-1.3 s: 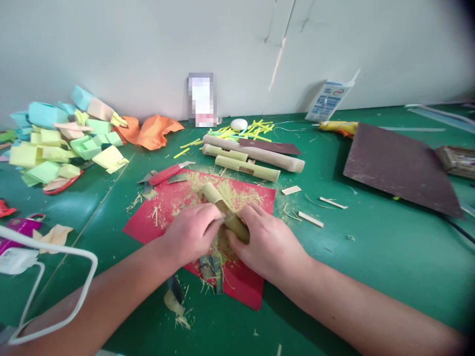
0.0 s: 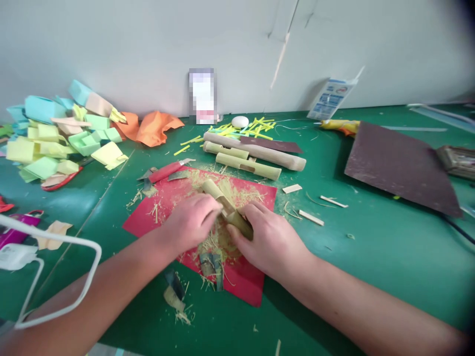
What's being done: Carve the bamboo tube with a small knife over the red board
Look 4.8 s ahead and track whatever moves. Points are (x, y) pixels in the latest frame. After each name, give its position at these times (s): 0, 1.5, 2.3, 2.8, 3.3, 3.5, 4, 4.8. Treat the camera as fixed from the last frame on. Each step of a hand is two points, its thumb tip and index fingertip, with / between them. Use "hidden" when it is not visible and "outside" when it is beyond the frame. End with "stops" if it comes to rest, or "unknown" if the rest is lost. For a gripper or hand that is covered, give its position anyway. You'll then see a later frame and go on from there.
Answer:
small dark blade: (221, 210) hidden hidden hidden (231, 214) (235, 221) (224, 201) (219, 198)
left hand: (219, 210)/(220, 216) (217, 197)/(217, 199) (226, 211)/(226, 215) (229, 213)/(228, 217) (227, 212)/(228, 216) (228, 216)/(230, 219) (225, 203)/(225, 203) (218, 200)/(225, 195)
right hand: (234, 225)/(244, 227) (241, 233)/(251, 229) (241, 232)/(252, 233) (241, 233)/(251, 232) (239, 235)/(250, 233) (239, 234)/(250, 233) (238, 233)/(250, 231) (238, 229)/(247, 225)

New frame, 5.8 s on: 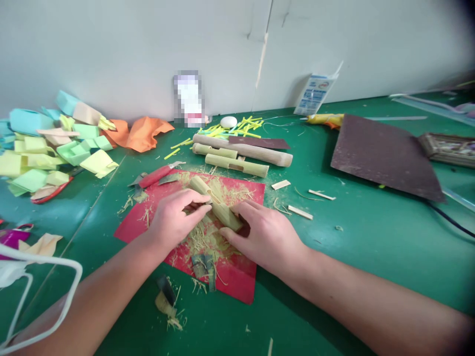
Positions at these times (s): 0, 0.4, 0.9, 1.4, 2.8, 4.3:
small dark blade: (206, 204) (216, 208) (214, 205) (208, 200) (207, 206) (215, 216)
left hand: (209, 206)/(211, 200) (214, 205)/(216, 206) (214, 206)/(214, 213) (211, 201)/(209, 201) (209, 207)/(211, 203) (210, 208)/(214, 210)

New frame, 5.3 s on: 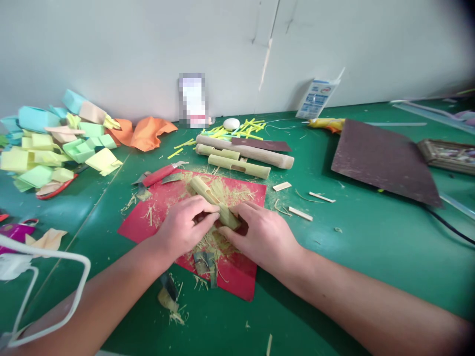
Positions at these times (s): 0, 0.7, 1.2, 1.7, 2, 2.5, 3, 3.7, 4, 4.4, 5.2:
small dark blade: (216, 213) (222, 219) (212, 207) (214, 208) (214, 209) (212, 208) (225, 221) (205, 206) (201, 204) (217, 211) (216, 214)
left hand: (218, 216)/(221, 215) (220, 210)/(218, 217) (213, 208)/(215, 208) (220, 214)/(221, 216) (220, 216)/(218, 223) (218, 215)/(216, 223) (219, 213)/(218, 223) (213, 211)/(212, 220) (210, 210)/(208, 219) (214, 209)/(217, 210) (218, 211)/(217, 218)

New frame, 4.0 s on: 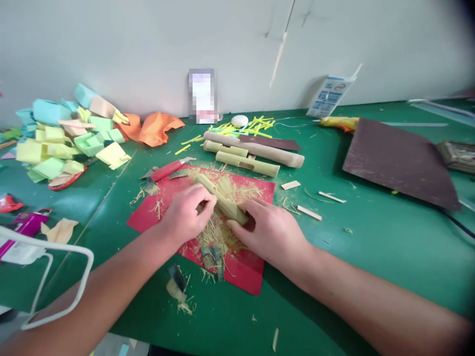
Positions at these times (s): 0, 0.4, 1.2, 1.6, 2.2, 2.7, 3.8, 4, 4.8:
notched bamboo tube: (220, 200) (223, 201) (221, 198) (220, 195) (220, 196) (221, 196) (220, 194) (213, 204) (210, 210)
small dark blade: (212, 201) (227, 209) (226, 212) (219, 198) (237, 220) (237, 222) (228, 208) (231, 210) (232, 217)
left hand: (221, 207)/(218, 216) (225, 206)/(227, 207) (228, 209)/(227, 215) (226, 206)/(227, 210) (234, 219)/(237, 220) (231, 215)/(233, 219) (229, 209)/(233, 208) (232, 212)/(238, 209) (230, 216)/(236, 214)
right hand: (235, 222)/(249, 224) (235, 223)/(250, 224) (239, 223)/(252, 226) (239, 222)/(252, 225) (242, 220)/(254, 224) (240, 220)/(253, 224) (239, 221)/(251, 221) (243, 223)/(244, 217) (243, 224)/(238, 211)

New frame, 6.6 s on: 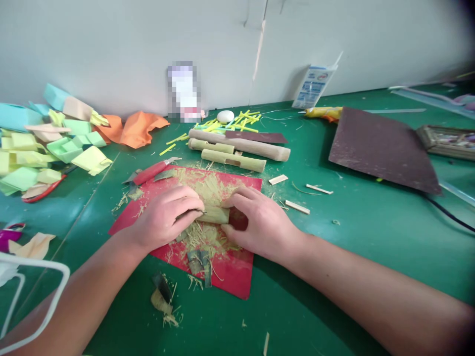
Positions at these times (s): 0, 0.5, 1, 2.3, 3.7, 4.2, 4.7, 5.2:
notched bamboo tube: (196, 212) (195, 210) (196, 212) (193, 213) (192, 212) (196, 213) (195, 210) (206, 196)
small dark blade: (201, 212) (217, 217) (204, 214) (217, 216) (208, 220) (209, 212) (217, 215) (207, 199)
left hand: (201, 209)/(206, 212) (213, 216)/(216, 218) (209, 212)/(213, 214) (214, 214)/(217, 216) (214, 217)/(218, 219) (208, 211)/(212, 212) (217, 214)/(221, 214) (209, 199)/(212, 198)

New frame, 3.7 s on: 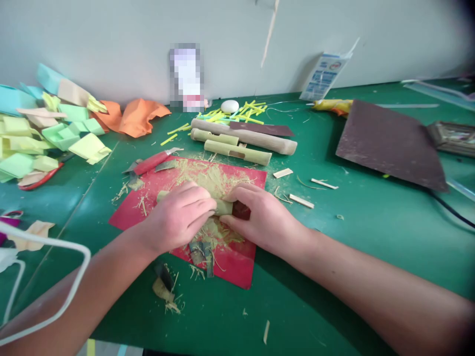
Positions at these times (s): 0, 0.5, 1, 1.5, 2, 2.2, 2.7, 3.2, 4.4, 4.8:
notched bamboo tube: (195, 203) (199, 204) (199, 201) (210, 187) (207, 190) (210, 189) (218, 194) stops
small dark blade: (212, 211) (213, 203) (222, 206) (211, 190) (206, 191) (207, 193) (212, 199) (212, 199) (211, 198) (210, 193)
left hand: (219, 209)/(223, 211) (212, 202)/(216, 203) (222, 205)/(226, 205) (214, 190)/(217, 190) (207, 194)/(208, 191) (208, 195)/(209, 193) (213, 201)/(216, 200) (212, 199)/(217, 199) (210, 197)/(217, 197) (209, 195)/(216, 196)
right hand: (228, 215)/(229, 210) (229, 215)/(227, 206) (230, 213)/(231, 207) (227, 215)/(229, 198) (227, 221)/(213, 193) (226, 219)/(210, 191) (225, 225)/(217, 192) stops

